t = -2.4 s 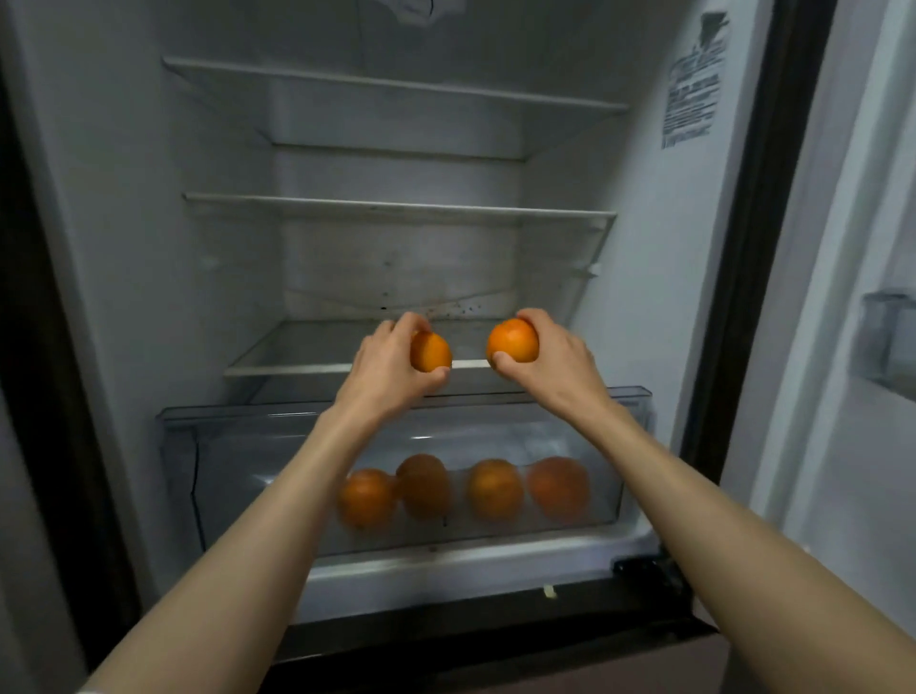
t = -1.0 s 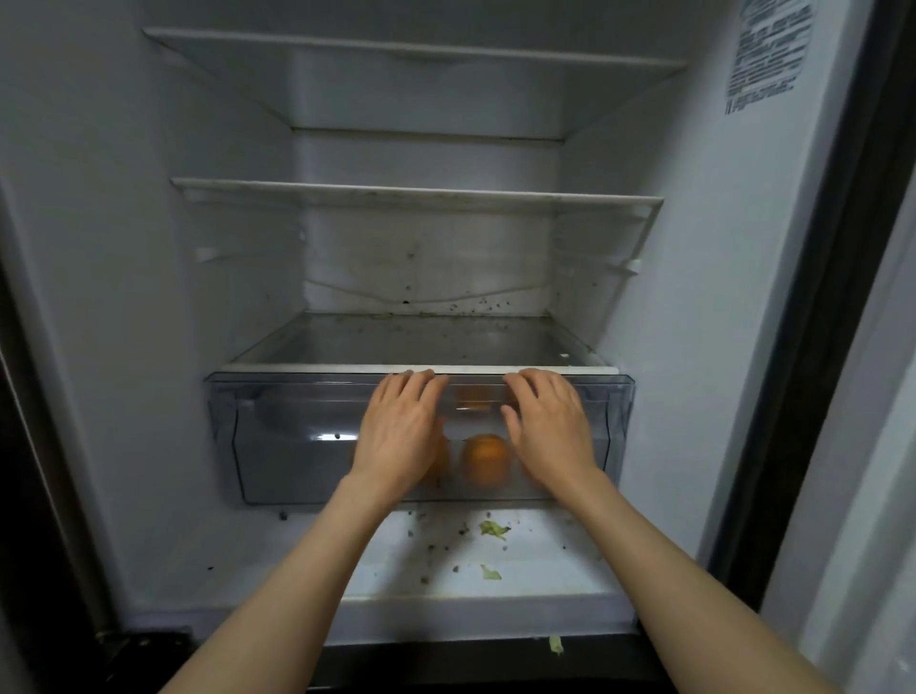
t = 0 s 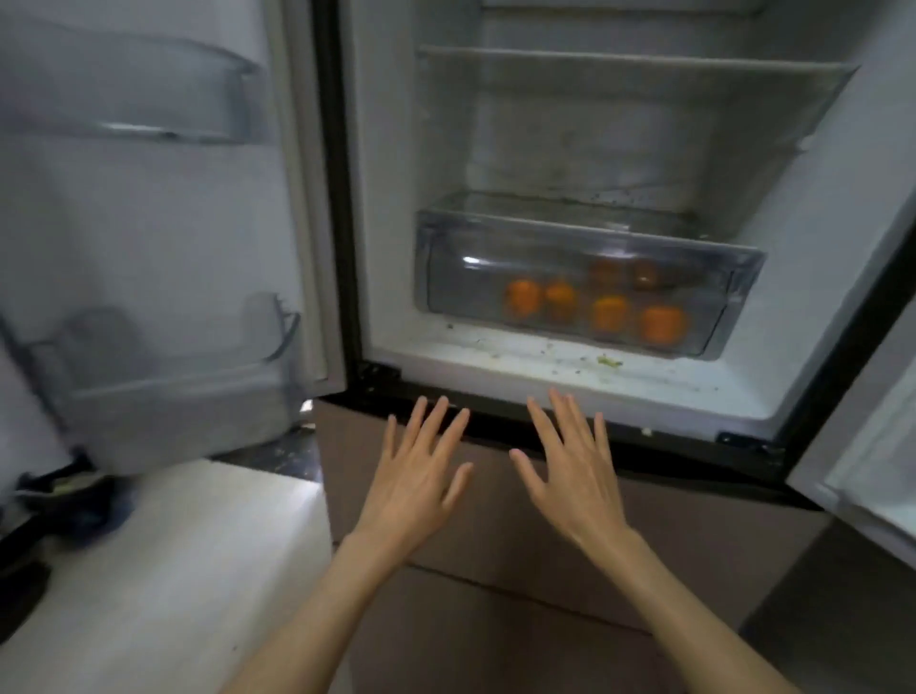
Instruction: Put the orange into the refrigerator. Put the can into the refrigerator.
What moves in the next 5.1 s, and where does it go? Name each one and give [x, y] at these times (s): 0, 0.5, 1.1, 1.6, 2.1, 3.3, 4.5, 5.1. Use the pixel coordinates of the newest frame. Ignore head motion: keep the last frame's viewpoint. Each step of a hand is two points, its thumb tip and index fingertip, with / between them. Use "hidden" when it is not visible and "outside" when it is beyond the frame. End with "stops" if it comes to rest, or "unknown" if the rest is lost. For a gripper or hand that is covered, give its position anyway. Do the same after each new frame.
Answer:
left hand: [466, 465]/[458, 422] outside unknown
right hand: [516, 447]/[531, 395] outside outside unknown

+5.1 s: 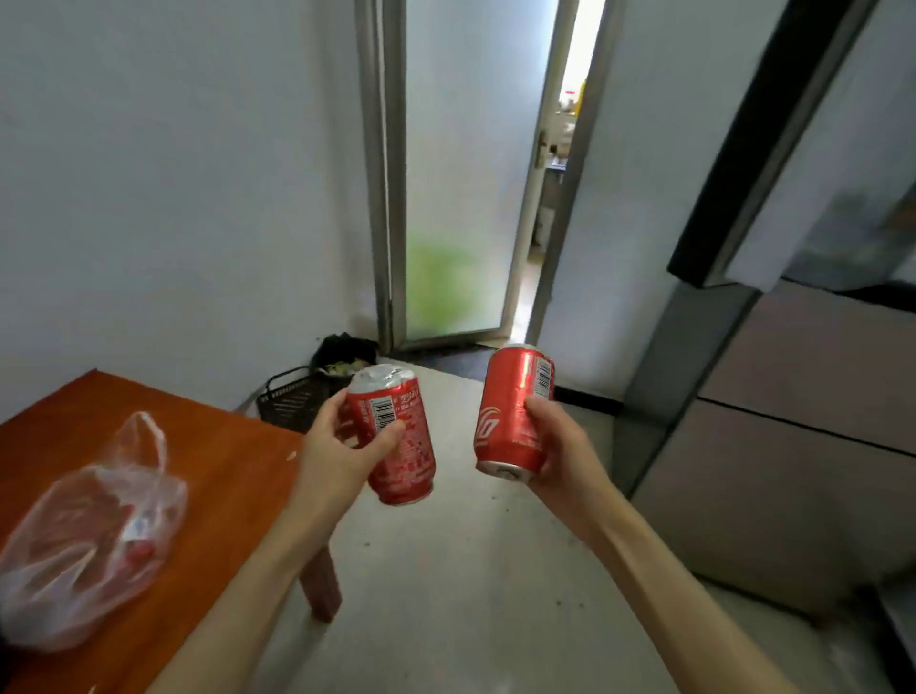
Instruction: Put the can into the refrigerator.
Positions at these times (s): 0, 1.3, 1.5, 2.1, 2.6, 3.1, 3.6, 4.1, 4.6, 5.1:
red cola can: [392, 434] outside [908, 171] [848, 223] [839, 224] stops
red cola can: [514, 412] outside outside [872, 220] stops
left hand: [402, 423]/[362, 379] outside outside/[912, 122] [896, 221]/[857, 195] [871, 210]/[851, 183] outside/[915, 171] [819, 529]/[731, 422] outside outside outside
right hand: [506, 406]/[498, 400] outside outside [899, 218]/[894, 190] [908, 206]/[897, 187] outside [816, 462]/[747, 336] outside outside outside

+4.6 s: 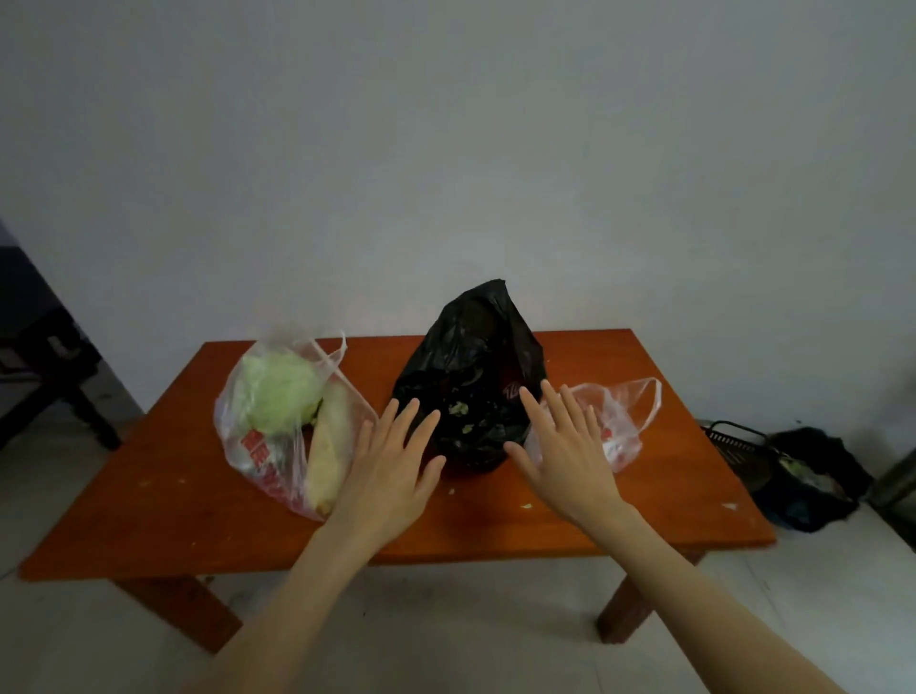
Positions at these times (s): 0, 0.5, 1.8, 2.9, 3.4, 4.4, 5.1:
red cola can: hidden hidden [437, 388] [434, 337] [523, 311] hidden hidden
blue Pepsi can: hidden hidden [468, 368] [483, 325] [609, 321] hidden hidden
black plastic bag: [471, 379] [471, 380] [468, 420] [455, 387] stops
left hand: [446, 450]/[435, 401] [462, 361]/[466, 329] [417, 372]/[425, 356] [438, 328]/[418, 329] [510, 295]/[521, 309] unknown
right hand: [505, 437]/[524, 381] [507, 347]/[515, 324] [492, 360]/[495, 354] [481, 317]/[507, 315] [621, 318]/[611, 336] unknown

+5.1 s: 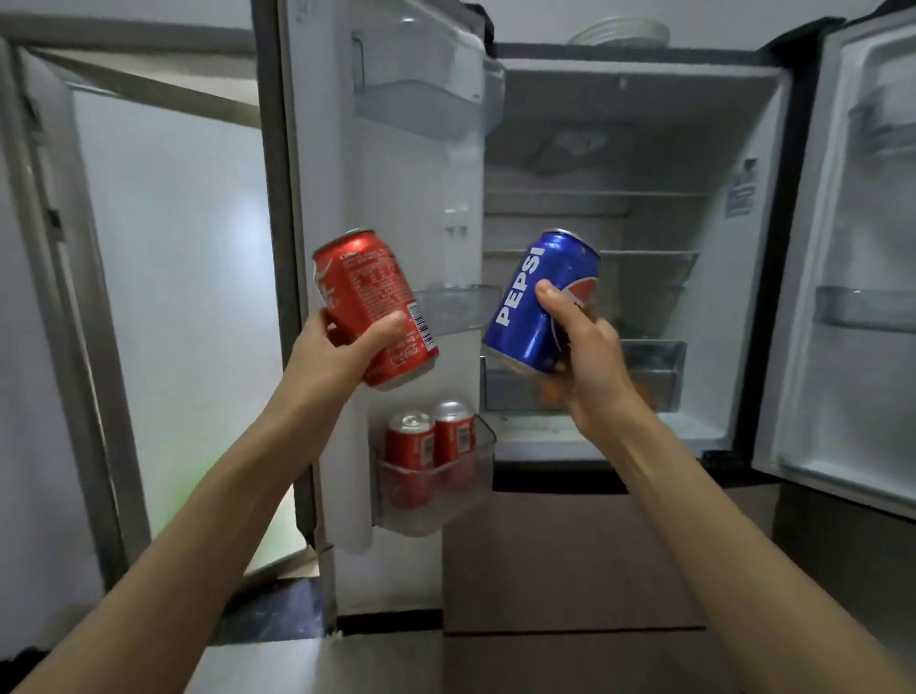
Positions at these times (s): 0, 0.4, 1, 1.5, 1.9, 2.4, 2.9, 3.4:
red cola can: [374, 308] [418, 201] [425, 266] [425, 272] [422, 270] [422, 270] hidden hidden
blue Pepsi can: [541, 302] [527, 205] [480, 260] [465, 271] [460, 270] [460, 270] hidden hidden
left hand: [404, 315]/[380, 299] [456, 208]/[409, 196] [442, 286]/[434, 277] [446, 267]/[426, 265] [447, 218]/[411, 164] outside unknown
right hand: [531, 290]/[530, 290] [508, 191]/[510, 199] [454, 257]/[472, 259] [456, 265]/[462, 241] [466, 232]/[480, 188] [55, 512]/[53, 388] unknown

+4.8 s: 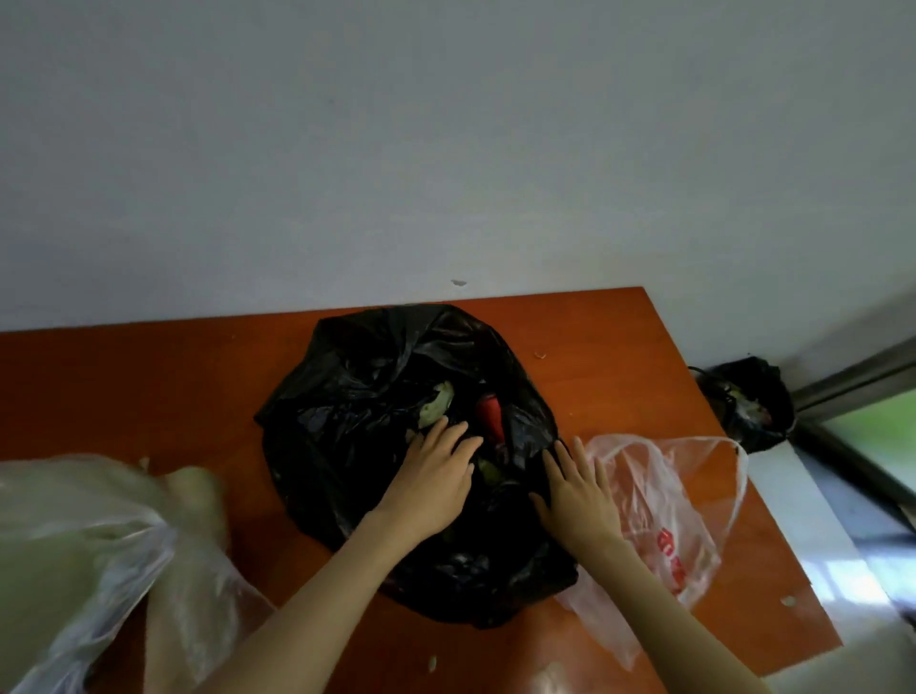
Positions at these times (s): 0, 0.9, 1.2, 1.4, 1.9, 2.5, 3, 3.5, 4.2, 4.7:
red cola can: [490, 421] [497, 458] [482, 451] [491, 431] [614, 508] outside hidden hidden hidden hidden
black plastic bag: [415, 461] [433, 454] [431, 457] [454, 463] [454, 553] [454, 553] hidden hidden hidden hidden
left hand: [472, 459]/[480, 425] [464, 455]/[513, 410] [457, 458]/[485, 411] [501, 470]/[485, 405] [656, 579]/[622, 463] outside unknown
right hand: [529, 483]/[544, 439] [534, 469]/[548, 433] [536, 475]/[546, 441] [555, 465]/[563, 426] [756, 645]/[798, 567] unknown

